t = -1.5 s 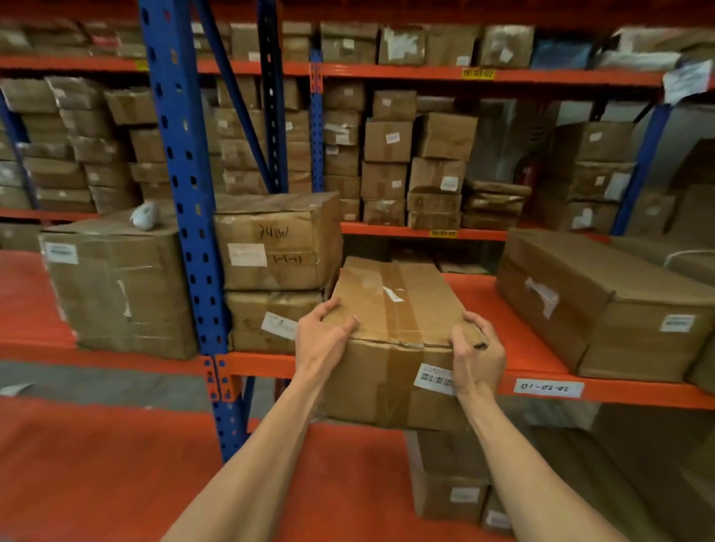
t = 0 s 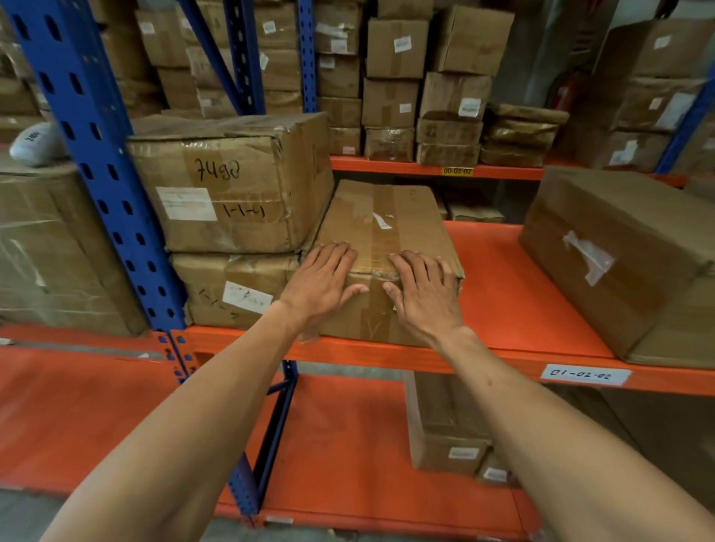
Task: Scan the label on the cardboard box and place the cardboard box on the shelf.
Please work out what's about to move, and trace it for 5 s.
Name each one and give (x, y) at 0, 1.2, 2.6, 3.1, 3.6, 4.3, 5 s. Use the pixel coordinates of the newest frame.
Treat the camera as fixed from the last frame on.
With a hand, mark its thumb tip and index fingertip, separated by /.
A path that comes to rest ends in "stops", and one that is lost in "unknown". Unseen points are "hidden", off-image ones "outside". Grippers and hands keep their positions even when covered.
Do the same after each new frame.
taped cardboard box with split corner: (382, 263) (388, 283) hidden hidden hidden hidden hidden
left hand: (367, 282)/(345, 258) outside/(459, 524) outside outside outside outside outside
right hand: (390, 282)/(398, 258) outside outside outside outside outside outside

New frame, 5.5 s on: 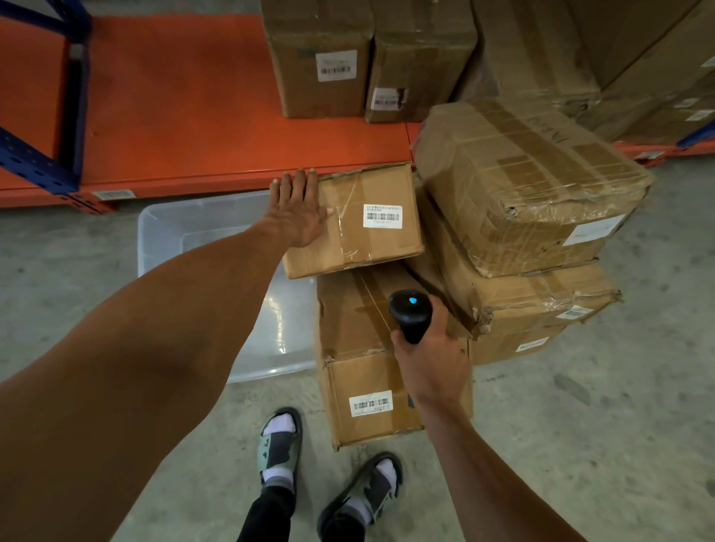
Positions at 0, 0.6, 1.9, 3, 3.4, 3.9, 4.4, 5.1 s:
taped cardboard box with barcode label on right: (353, 221) (359, 236) (350, 231) (351, 264) (336, 243) (289, 146) hidden hidden
black handheld barcode scanner: (412, 320) (419, 361) (422, 371) (422, 371) (422, 371) (422, 371) (422, 371) hidden
left hand: (330, 206)/(309, 170) (337, 227)/(314, 190) (323, 208)/(310, 181) (310, 236)/(288, 228) (284, 215)/(272, 207) (190, 107)/(175, 86) unknown
right hand: (395, 330)/(433, 298) (401, 382)/(442, 343) (361, 169)/(399, 153) (375, 227)/(388, 215) (361, 201)/(375, 185) (346, 88)/(383, 57) unknown

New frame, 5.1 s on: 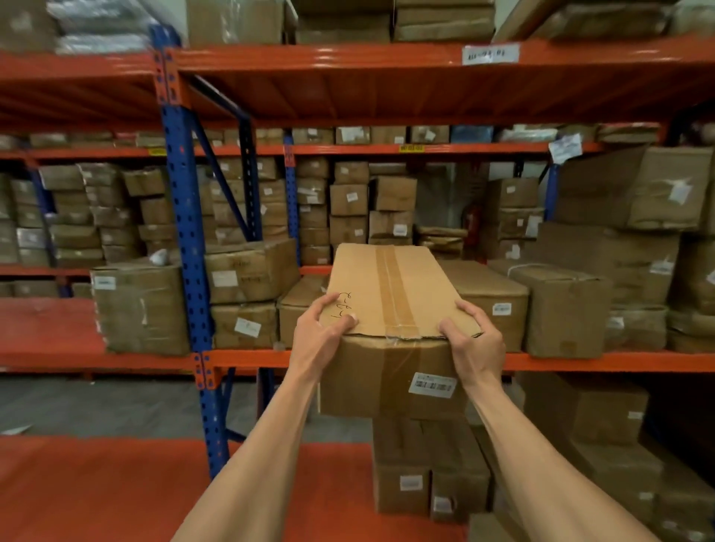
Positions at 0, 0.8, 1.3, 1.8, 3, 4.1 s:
taped cardboard box with barcode label on right: (393, 333) (296, 274) (305, 269) (308, 264) (314, 268) hidden
left hand: (354, 315)/(341, 293) (279, 261)/(280, 253) (296, 271)/(296, 255) (299, 263)/(295, 249) (308, 328)/(291, 323) outside
right hand: (444, 320)/(453, 299) (328, 264)/(336, 259) (330, 276)/(337, 260) (328, 271)/(338, 251) (336, 328)/(351, 311) outside

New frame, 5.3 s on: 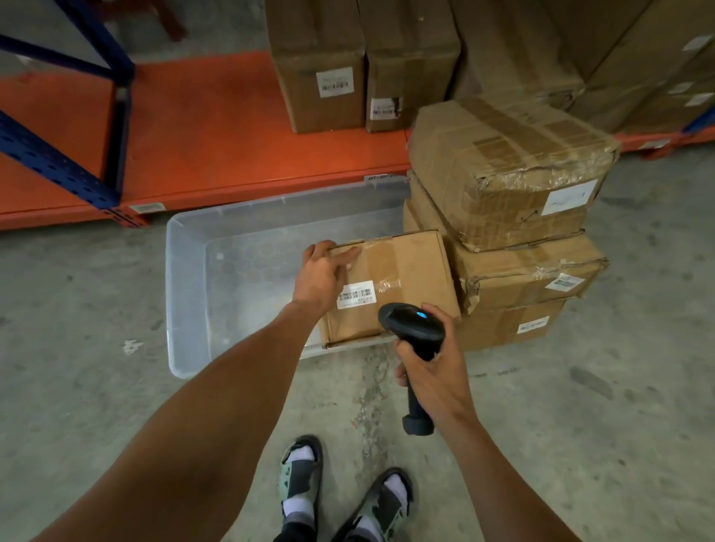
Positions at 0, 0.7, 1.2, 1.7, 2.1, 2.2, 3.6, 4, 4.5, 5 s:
taped cardboard box with barcode label on left: (391, 286) (379, 286) (378, 287) (377, 287) (373, 277) (371, 280) (372, 266) stops
black handheld barcode scanner: (416, 349) (371, 328) (371, 329) (371, 329) (387, 311) (406, 298) (524, 178) (531, 161) (513, 138) (512, 131)
left hand: (344, 266)/(355, 251) (339, 270)/(346, 251) (341, 270)/(348, 250) (340, 268)/(348, 249) (338, 258)/(339, 222) (338, 257)/(338, 226) (340, 242)/(333, 221) stops
right hand: (398, 343)/(418, 306) (347, 324)/(375, 296) (348, 325)/(373, 300) (347, 325)/(373, 298) (359, 318)/(389, 280) (379, 307)/(408, 266) (501, 201)/(557, 147) (520, 151)/(562, 102) (504, 141)/(539, 107) (501, 146)/(546, 96)

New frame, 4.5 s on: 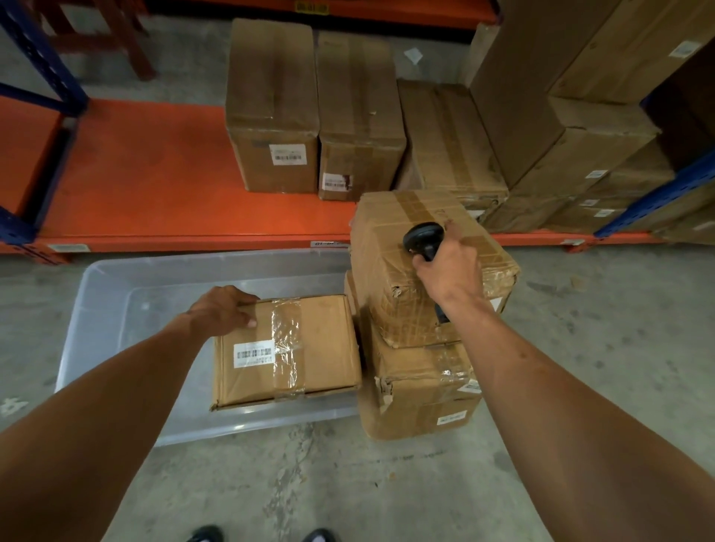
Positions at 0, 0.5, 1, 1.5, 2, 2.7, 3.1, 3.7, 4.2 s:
taped cardboard box with barcode label on left: (287, 350) (287, 351) (281, 359) (276, 384) (281, 408) (6, 520) hidden hidden hidden
left hand: (256, 323)/(255, 299) (256, 325)/(256, 299) (251, 336)/(253, 313) (252, 359)/(230, 346) (260, 412)/(239, 389) outside unknown
right hand: (417, 257)/(450, 229) (412, 262)/(454, 224) (308, 299)/(339, 293) (310, 353)/(333, 356) (308, 401)/(335, 378) (126, 426)/(230, 344) unknown

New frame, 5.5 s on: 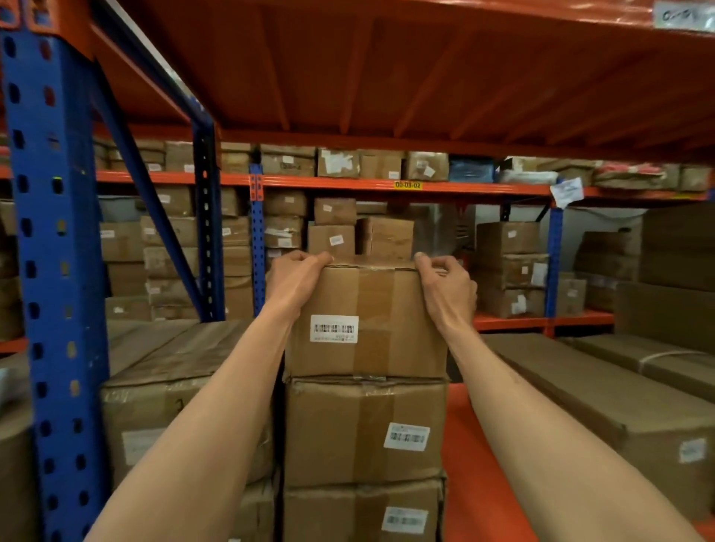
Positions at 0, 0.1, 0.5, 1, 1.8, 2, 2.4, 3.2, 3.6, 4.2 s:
taped cardboard box with barcode label on left: (366, 318) (367, 318) (381, 320) (384, 325) hidden hidden hidden hidden hidden hidden
left hand: (330, 252)/(324, 260) (321, 251)/(317, 262) (341, 320)/(296, 284) (438, 483)/(394, 456) outside outside outside outside outside outside
right hand: (422, 253)/(425, 263) (416, 262)/(426, 255) (407, 344)/(425, 297) (502, 488)/(510, 432) outside outside outside outside outside outside

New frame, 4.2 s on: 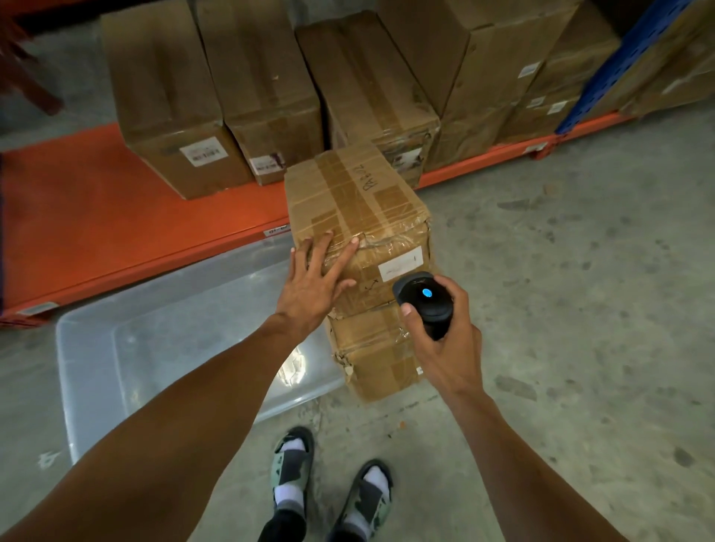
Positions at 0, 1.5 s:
worn cardboard box with handwriting and white label: (359, 226) (310, 228)
left hand: (351, 278)/(348, 238) (248, 262)/(257, 222)
right hand: (405, 309)/(432, 278) (406, 325)/(437, 292)

